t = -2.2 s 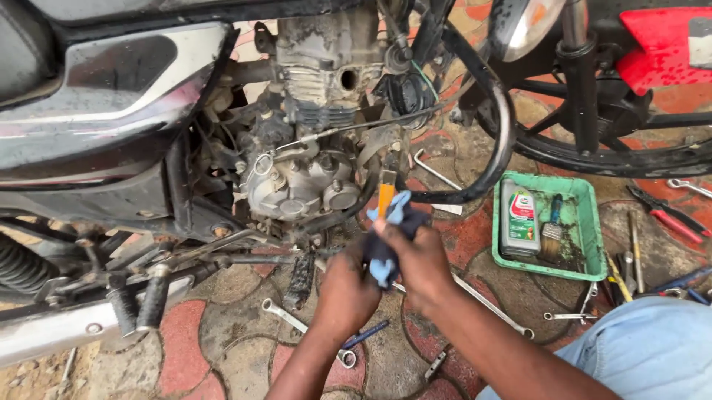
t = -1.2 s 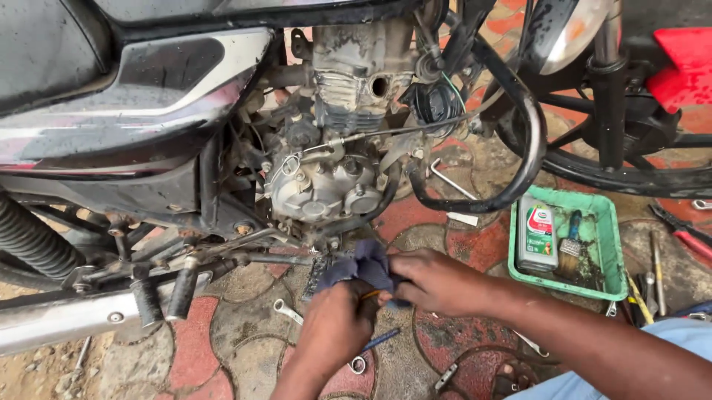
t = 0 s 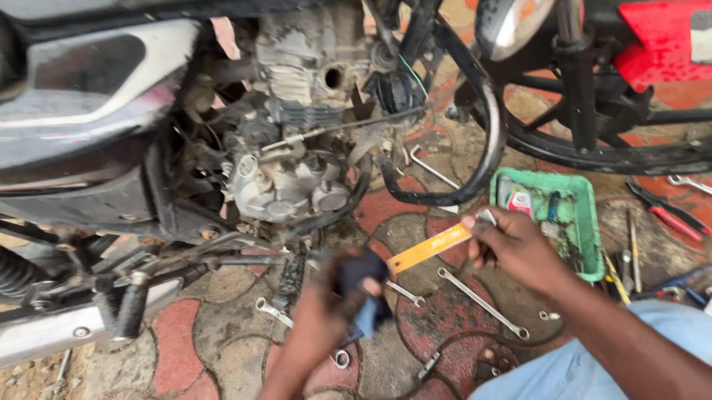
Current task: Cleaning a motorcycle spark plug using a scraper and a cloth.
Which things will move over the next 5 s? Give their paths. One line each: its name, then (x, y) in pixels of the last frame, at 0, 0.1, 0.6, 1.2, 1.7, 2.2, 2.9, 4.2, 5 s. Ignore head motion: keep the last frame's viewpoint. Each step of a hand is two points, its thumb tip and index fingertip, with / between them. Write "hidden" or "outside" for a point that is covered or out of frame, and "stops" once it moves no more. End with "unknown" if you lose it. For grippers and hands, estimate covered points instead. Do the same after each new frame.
orange scraper blade: (434, 246) (442, 269) (425, 297) (448, 252) (456, 266) (472, 250) (508, 255) (484, 286) (443, 262)
dark and light blue cloth: (364, 289) (363, 269) (422, 319) (379, 281) (454, 310) (441, 273) (433, 297) (372, 282) (372, 282)
left hand: (375, 286)/(365, 251) (357, 271)/(353, 246) (420, 320)/(410, 310) (368, 276)/(372, 270) (443, 312)/(436, 315) (422, 292)/(431, 294) (424, 320)/(424, 310) (374, 278)/(357, 248) (362, 268)/(371, 257)
right hand: (464, 229)/(461, 245) (462, 237)/(459, 249) (426, 277)/(432, 296) (475, 222)/(476, 239) (457, 242)/(462, 258) (484, 215)/(485, 224) (508, 200)/(505, 205) (461, 247)/(444, 234) (447, 278)/(433, 259)

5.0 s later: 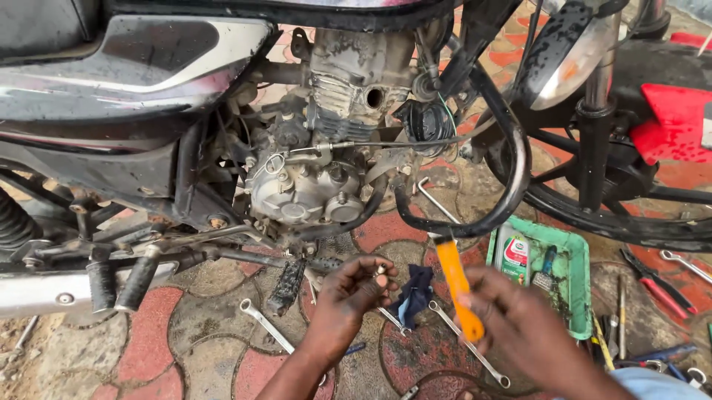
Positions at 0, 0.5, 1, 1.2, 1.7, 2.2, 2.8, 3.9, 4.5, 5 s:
orange scraper blade: (457, 287) (413, 257) (395, 258) (395, 257) (391, 275) (401, 259) (375, 271) (382, 270) (388, 274) (409, 277)
spark plug: (379, 273) (393, 280) (390, 277) (381, 273) (363, 270) (372, 269) (362, 287) (369, 277) stops
left hand: (378, 278)/(387, 269) (385, 275)/(395, 274) (388, 277)/(395, 277) (379, 273)/(388, 272) (361, 266)/(366, 275) (371, 273)/(381, 272) (377, 284)/(382, 278) (369, 274)/(374, 271) (376, 280)/(381, 274) (378, 283)/(383, 276)
right hand: (460, 303)/(446, 282) (428, 296)/(424, 277) (419, 302)/(415, 278) (418, 301)/(416, 273) (420, 310)/(412, 284) (440, 295)/(444, 287) (423, 307)/(425, 306) (438, 306)/(441, 302) (449, 297)/(445, 281) (457, 303)/(451, 292)

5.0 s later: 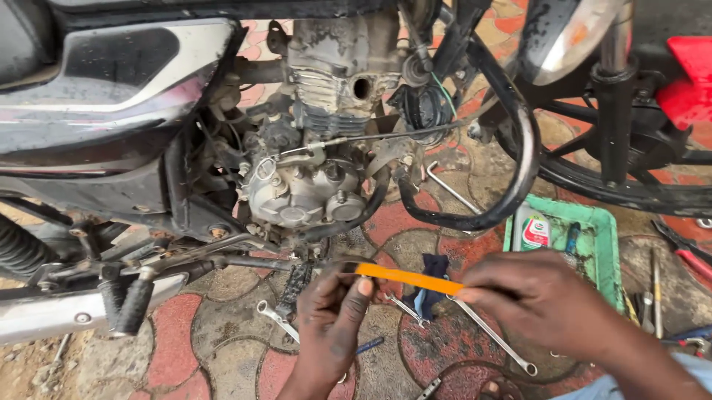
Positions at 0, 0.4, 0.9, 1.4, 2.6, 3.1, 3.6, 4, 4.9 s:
orange scraper blade: (407, 278) (412, 278) (404, 283) (408, 278) (401, 283) (410, 279) (389, 281) (397, 282) (407, 287)
spark plug: (368, 282) (361, 278) (365, 284) (370, 289) (387, 290) (383, 285) (387, 288) (376, 289) (394, 294)
left hand: (374, 287)/(380, 279) (360, 275)/(365, 265) (365, 288)/(364, 278) (382, 290)/(383, 276) (389, 296)/(391, 281) (387, 294)/(389, 283) (389, 293)/(394, 285) (389, 295)/(395, 286) (396, 297)/(399, 282)
right hand: (460, 302)/(454, 291) (462, 296)/(456, 282) (471, 299)/(467, 282) (464, 288)/(466, 273) (453, 291)/(444, 279) (453, 288)/(446, 280) (450, 299)/(437, 284) (454, 300)/(445, 286) (466, 294)/(455, 278)

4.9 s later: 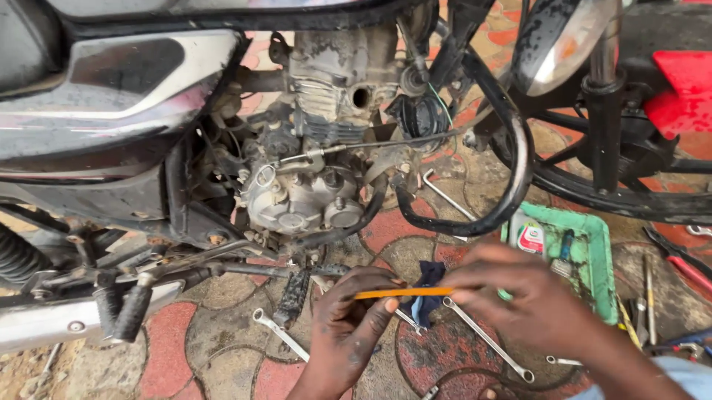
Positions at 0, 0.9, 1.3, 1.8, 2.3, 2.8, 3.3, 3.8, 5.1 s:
orange scraper blade: (403, 292) (422, 293) (435, 287) (397, 307) (427, 285) (425, 289) (475, 244) (394, 277) (394, 259)
spark plug: (390, 299) (381, 305) (379, 296) (386, 308) (381, 302) (387, 302) (378, 298) (378, 290) (363, 253)
left hand: (392, 302)/(395, 287) (393, 315)/(391, 301) (388, 307)/(385, 292) (398, 317)/(391, 306) (393, 313)/(385, 303) (394, 314)/(391, 300) (388, 310)/(386, 292) (379, 298)/(385, 286) (367, 257)/(376, 244)
right hand: (460, 297)/(449, 282) (469, 297)/(459, 284) (482, 298)/(467, 283) (458, 306)/(443, 291) (465, 292)/(448, 280) (467, 293)/(450, 280) (509, 266)/(499, 249) (433, 317)/(430, 301) (436, 285)/(430, 267)

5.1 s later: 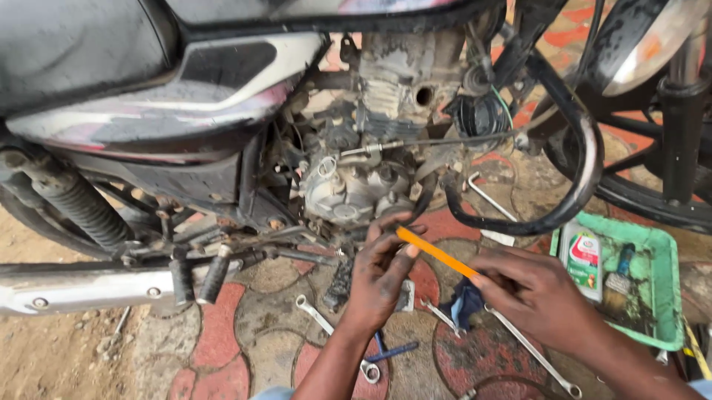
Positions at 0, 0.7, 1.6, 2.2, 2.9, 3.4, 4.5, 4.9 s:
orange scraper blade: (436, 253) (413, 237) (386, 228) (411, 235) (417, 236) (405, 232) (400, 245) (398, 240)
spark plug: (407, 244) (401, 239) (373, 230) (369, 232) (376, 235) (373, 242) (386, 277) (395, 277)
left hand: (411, 248)/(420, 237) (410, 243)/(415, 222) (376, 232)/(382, 222) (373, 240)/(377, 229) (382, 242)/(386, 231) (370, 236)/(375, 229) (395, 257)/(392, 250) (396, 255)/(396, 248)
right hand: (477, 282)/(472, 264) (457, 264)/(451, 245) (427, 241)/(425, 232) (449, 254)/(442, 241) (454, 252)/(443, 241) (451, 251)/(444, 237) (434, 266)/(426, 250) (432, 269)/(424, 252)

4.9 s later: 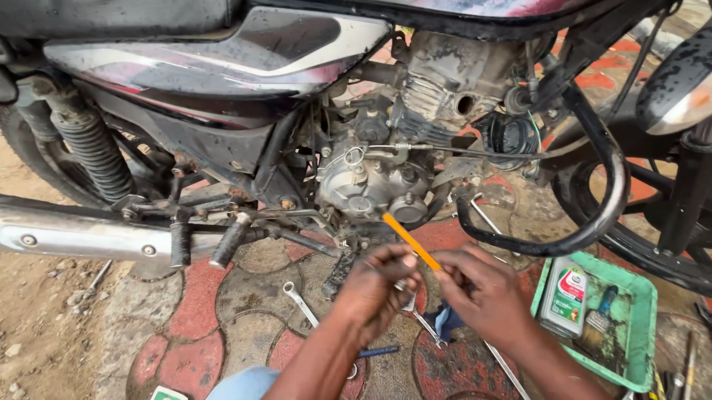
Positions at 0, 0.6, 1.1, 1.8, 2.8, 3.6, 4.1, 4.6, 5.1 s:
orange scraper blade: (412, 242) (430, 226) (406, 251) (408, 245) (407, 253) (415, 245) (408, 243) (408, 255) (403, 264)
spark plug: (403, 278) (403, 275) (394, 274) (401, 276) (398, 273) (411, 277) (406, 268) (399, 270) (377, 270)
left hand: (407, 257)/(407, 250) (409, 262)/(419, 254) (395, 255)/(400, 251) (401, 258)/(407, 252) (399, 263)/(406, 257) (406, 264)/(416, 265) (396, 256)/(406, 257) (394, 255)/(405, 256) (375, 249)/(385, 251)
right hand: (440, 276)/(435, 258) (449, 268)/(449, 249) (435, 283)/(431, 257) (434, 281)/(433, 259) (434, 288)/(435, 267) (428, 286)/(432, 268) (425, 287)/(431, 275) (427, 289)/(431, 280) (427, 298)/(432, 290)

